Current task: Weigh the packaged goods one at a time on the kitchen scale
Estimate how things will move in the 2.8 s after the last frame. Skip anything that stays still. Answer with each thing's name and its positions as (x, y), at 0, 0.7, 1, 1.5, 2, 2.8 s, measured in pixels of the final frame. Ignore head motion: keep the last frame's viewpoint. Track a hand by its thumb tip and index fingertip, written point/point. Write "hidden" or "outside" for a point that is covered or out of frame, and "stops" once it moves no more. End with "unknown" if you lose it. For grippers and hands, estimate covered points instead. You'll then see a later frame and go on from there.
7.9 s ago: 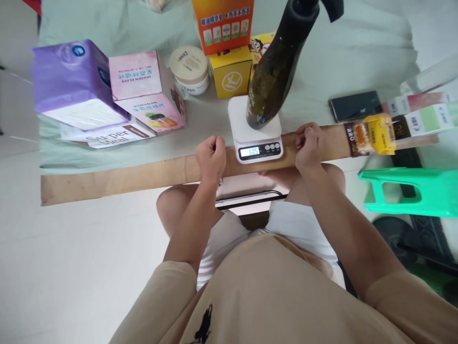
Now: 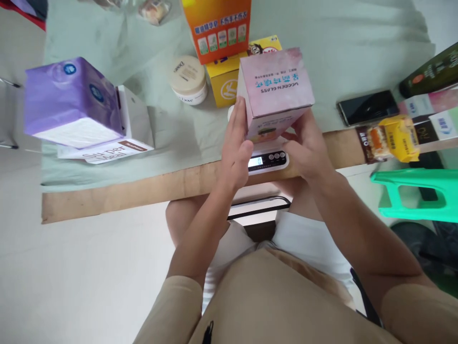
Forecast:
left hand: (246, 146)/(252, 104) (195, 133)/(216, 141) (208, 133)/(219, 152) (215, 149)/(217, 162) (219, 144)/(220, 158) (266, 108)/(267, 97)
right hand: (273, 142)/(278, 110) (313, 138)/(314, 130) (305, 140)/(307, 132) (298, 143)/(301, 133) (299, 143)/(302, 133) (273, 133)/(287, 79)

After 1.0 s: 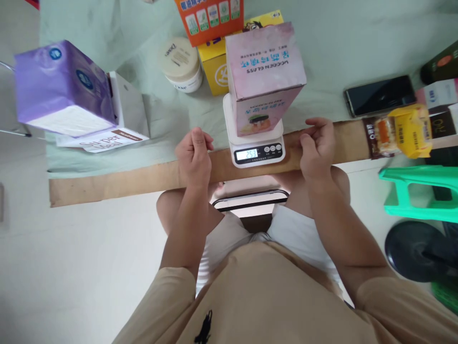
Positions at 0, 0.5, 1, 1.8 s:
left hand: (195, 122)/(210, 144) (206, 140)/(208, 154) (209, 135)/(210, 149) (240, 95)/(255, 83)
right hand: (302, 133)/(305, 123) (295, 136)/(299, 124) (296, 136)/(300, 124) (265, 124)/(281, 63)

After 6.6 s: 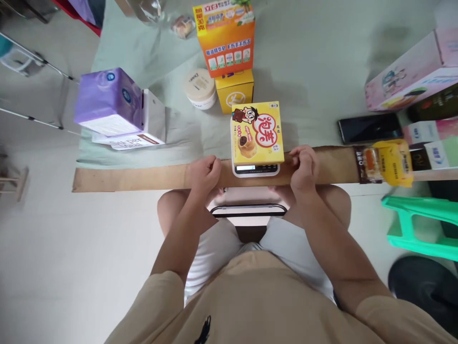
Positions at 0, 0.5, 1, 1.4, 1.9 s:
left hand: (215, 161)/(207, 173) (216, 162)/(208, 174) (215, 160)/(208, 172) (216, 160)/(208, 172) (213, 157)/(216, 167)

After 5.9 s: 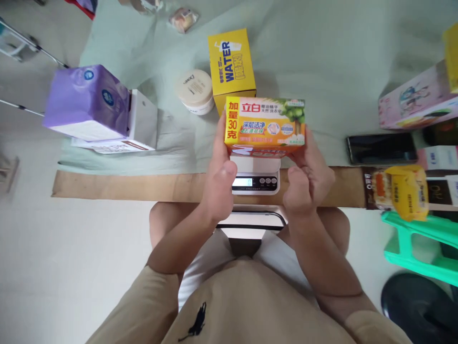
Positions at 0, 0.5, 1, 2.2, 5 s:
orange laundry soap pack: (265, 126) (263, 136) (366, 185) stops
left hand: (230, 155)/(252, 113) (222, 148)/(248, 127) (206, 123)/(223, 128) (186, 122)/(198, 135) (331, 185)/(349, 147)

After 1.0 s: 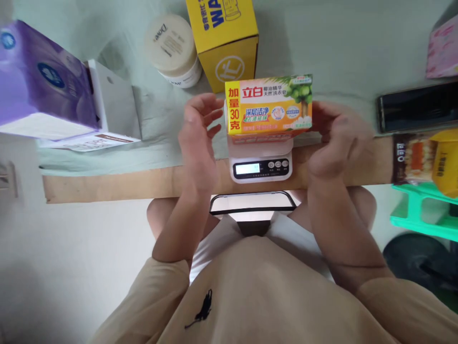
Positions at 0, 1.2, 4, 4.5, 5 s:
yellow WATER box: (225, 36) (225, 36) (225, 36) (225, 36) (215, 22)
left hand: (191, 98)/(217, 103) (166, 100)/(185, 117) (372, 171)/(397, 113) (185, 82)/(194, 81) (202, 96)/(195, 42)
right hand: (330, 118)/(305, 108) (382, 102)/(345, 116) unknown

